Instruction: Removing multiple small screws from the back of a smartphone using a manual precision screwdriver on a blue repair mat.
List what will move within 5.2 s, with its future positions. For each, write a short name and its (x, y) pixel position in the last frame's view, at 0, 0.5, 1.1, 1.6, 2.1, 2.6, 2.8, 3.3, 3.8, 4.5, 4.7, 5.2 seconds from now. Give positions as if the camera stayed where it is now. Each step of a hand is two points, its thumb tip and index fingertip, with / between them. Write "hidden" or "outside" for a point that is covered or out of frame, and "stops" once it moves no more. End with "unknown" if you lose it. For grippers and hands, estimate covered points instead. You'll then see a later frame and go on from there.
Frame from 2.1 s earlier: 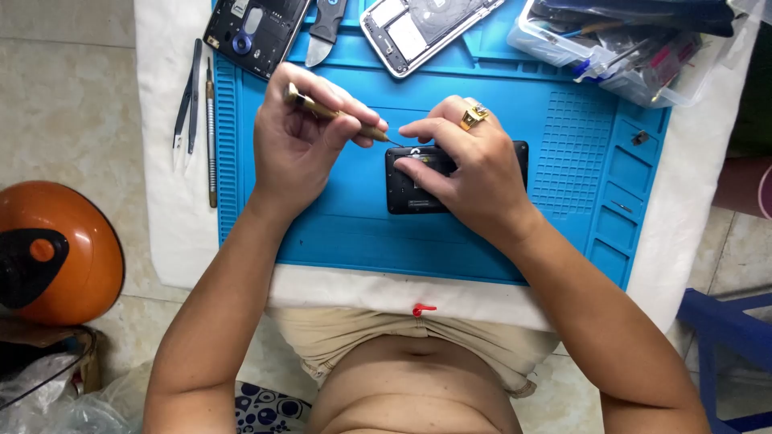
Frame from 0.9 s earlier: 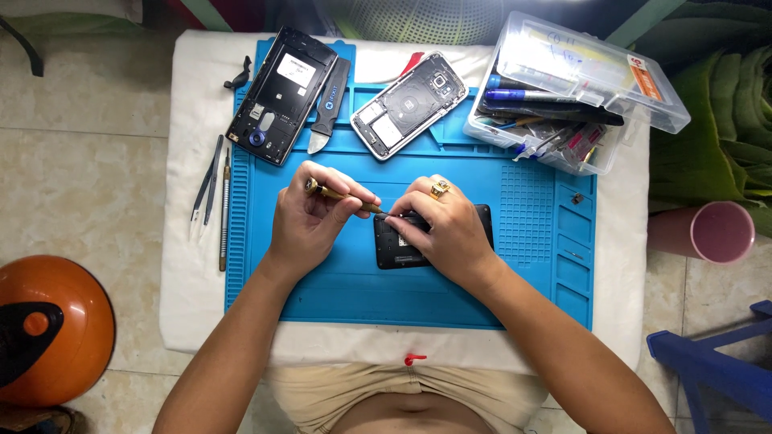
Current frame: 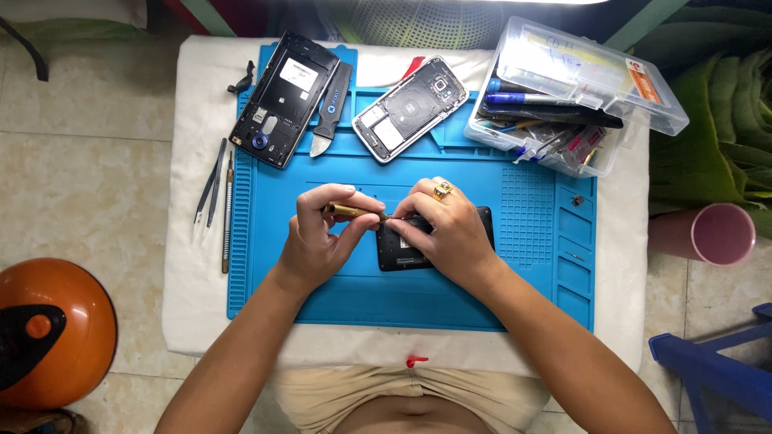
gold precision screwdriver: (356, 213) (350, 215) (359, 212) (374, 209) (371, 209) (372, 208) (375, 210) (379, 207) (292, 161) (300, 166) (303, 168) (295, 167)
left hand: (375, 213)/(351, 189) (371, 226)/(351, 197) (377, 221)/(362, 192) (374, 212)/(381, 197) (383, 221)/(383, 193) (370, 210)/(383, 190) (378, 210)/(386, 195) (384, 217)/(391, 185) (300, 166)/(247, 129) (307, 168)/(280, 140) (309, 169)/(283, 143) (298, 168)/(273, 141)
right hand: (392, 218)/(400, 217) (396, 280)/(387, 217) (395, 281)/(383, 216) (395, 282)/(378, 215) (394, 281)/(390, 219) (394, 281)/(384, 218) (396, 281)/(380, 217) (392, 278)/(390, 220) (389, 269)/(388, 209) stops

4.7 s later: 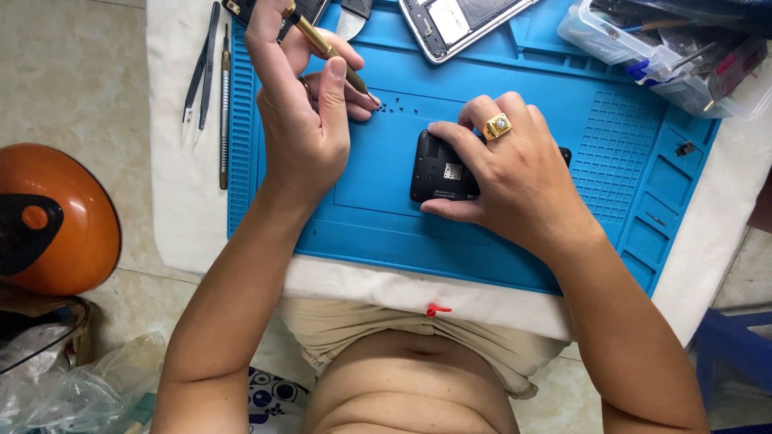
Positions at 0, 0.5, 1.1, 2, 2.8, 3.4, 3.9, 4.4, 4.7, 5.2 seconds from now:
gold precision screwdriver: (328, 52) (317, 49) (322, 51) (335, 54) (397, 115) (404, 117) (405, 122) (414, 133) stops
left hand: (337, 55)/(301, 3) (321, 51)/outside (331, 52)/outside (342, 54)/outside (405, 123)/(365, 61) (405, 124)/(375, 64) (408, 127)/(376, 73) (415, 136)/(390, 90) (417, 140)/(397, 102) (416, 136)/(389, 101)
right hand: (423, 209)/(435, 127) (424, 209)/(435, 126) (423, 208)/(436, 127) (420, 207)/(436, 123) (431, 149)/(439, 134) (436, 145)/(444, 145) (434, 146)/(446, 148) (435, 146)/(449, 148) (437, 147)/(450, 149) (413, 200)/(445, 119)

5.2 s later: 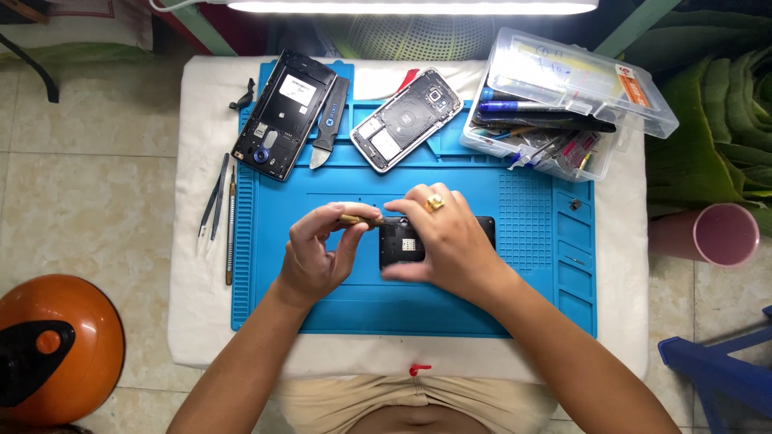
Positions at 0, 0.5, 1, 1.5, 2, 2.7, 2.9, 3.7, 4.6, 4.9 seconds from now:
left hand: (368, 223)/(344, 203) (357, 220)/(331, 197) (364, 223)/(336, 200) (371, 227)/(350, 205) (376, 237)/(369, 217) (387, 237)/(398, 229) (389, 241)/(400, 224) (388, 240)/(399, 234) (395, 245)/(402, 227) (378, 228)/(368, 199)
right hand: (379, 271)/(390, 209) (397, 259)/(396, 203) stops

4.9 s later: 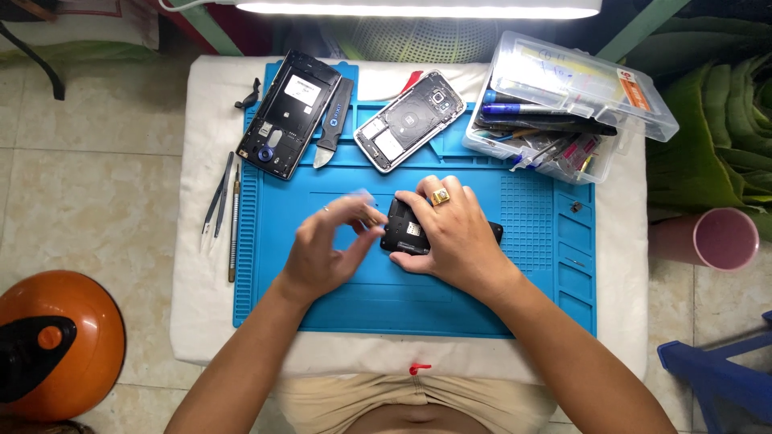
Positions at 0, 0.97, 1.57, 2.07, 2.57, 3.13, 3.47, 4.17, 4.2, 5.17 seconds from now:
gold precision screwdriver: (374, 219) (329, 190) (326, 190) (326, 189) (328, 191) (328, 191) (325, 192) (342, 193) (342, 193) (356, 206)
black smartphone with back cover off: (442, 236) (433, 246) stops
left hand: (379, 227)/(369, 198) (333, 190)/(324, 178) (326, 188)/(322, 183) (328, 188)/(330, 184) (329, 189)/(331, 185) (328, 189)/(330, 185) (328, 190)/(330, 184) (347, 190)/(347, 183) (348, 190)/(348, 183) (362, 203)/(359, 197)
right hand: (402, 255)/(400, 197) (392, 273)/(384, 215) (389, 274)/(382, 217) (387, 275)/(381, 218) (388, 275)/(378, 218) (388, 276)/(378, 222) (387, 277)/(379, 221) (418, 203)/(406, 199) (418, 203)/(406, 199) (400, 221)/(403, 222)

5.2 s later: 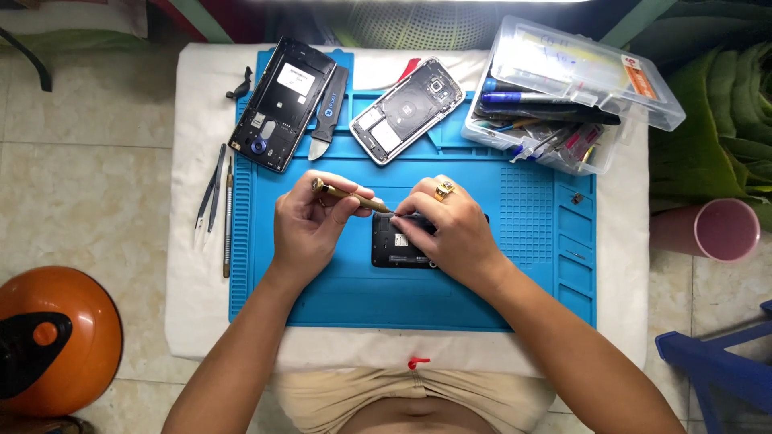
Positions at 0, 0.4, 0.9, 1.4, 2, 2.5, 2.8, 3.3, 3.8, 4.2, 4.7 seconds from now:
gold precision screwdriver: (353, 199) (353, 197) (352, 198) (356, 203) (351, 189) (364, 182) (351, 170) (372, 184) (374, 185) (359, 177) (377, 187)
black smartphone with back cover off: (431, 241) (431, 241) (430, 241) (431, 240) (435, 239) (435, 228) (433, 222) (431, 221) (430, 220) (431, 221) (425, 234)
left hand: (359, 196)/(357, 190) (357, 196)/(357, 189) (356, 197)/(356, 190) (361, 203)/(364, 196) (365, 190)/(362, 177) (371, 182)/(373, 166) (369, 176)/(357, 144) (389, 200)/(369, 163) (387, 196)/(375, 166) (375, 189)/(358, 157) (391, 200)/(377, 169)
right hand: (398, 214)/(402, 215) (400, 214)/(404, 217) (401, 214)/(405, 217) (403, 214)/(405, 217) (403, 268)/(396, 206) (406, 251)/(399, 195) (403, 244)/(397, 193) (402, 252)/(402, 190) (402, 252)/(402, 189) (406, 257)/(407, 188) (403, 267)/(396, 200)

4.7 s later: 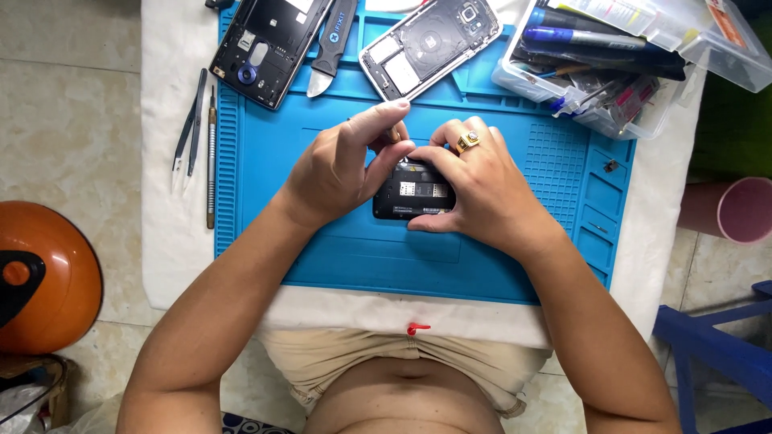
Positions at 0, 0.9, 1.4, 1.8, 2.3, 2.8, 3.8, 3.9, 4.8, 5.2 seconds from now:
gold precision screwdriver: (393, 134) (412, 142) (415, 142) (416, 139) (412, 141) (411, 139) (414, 145) (417, 143) (345, 80) (348, 81)
left hand: (408, 151)/(397, 111) (414, 149)/(434, 125) (419, 150)/(435, 118) (414, 144)/(438, 114) (415, 147)/(433, 116) (424, 155)/(433, 117) (426, 155)/(440, 121) (419, 149)/(438, 123) (359, 89)/(338, 31) (360, 92)/(343, 33)
right hand: (412, 229)/(411, 152) (409, 226)/(410, 154) (410, 224)/(415, 157) (410, 226)/(419, 158) (411, 224)/(416, 156) (407, 226)/(417, 157) (410, 225)/(421, 160) (408, 226)/(423, 160) (400, 222)/(407, 152) (408, 180)/(414, 149)

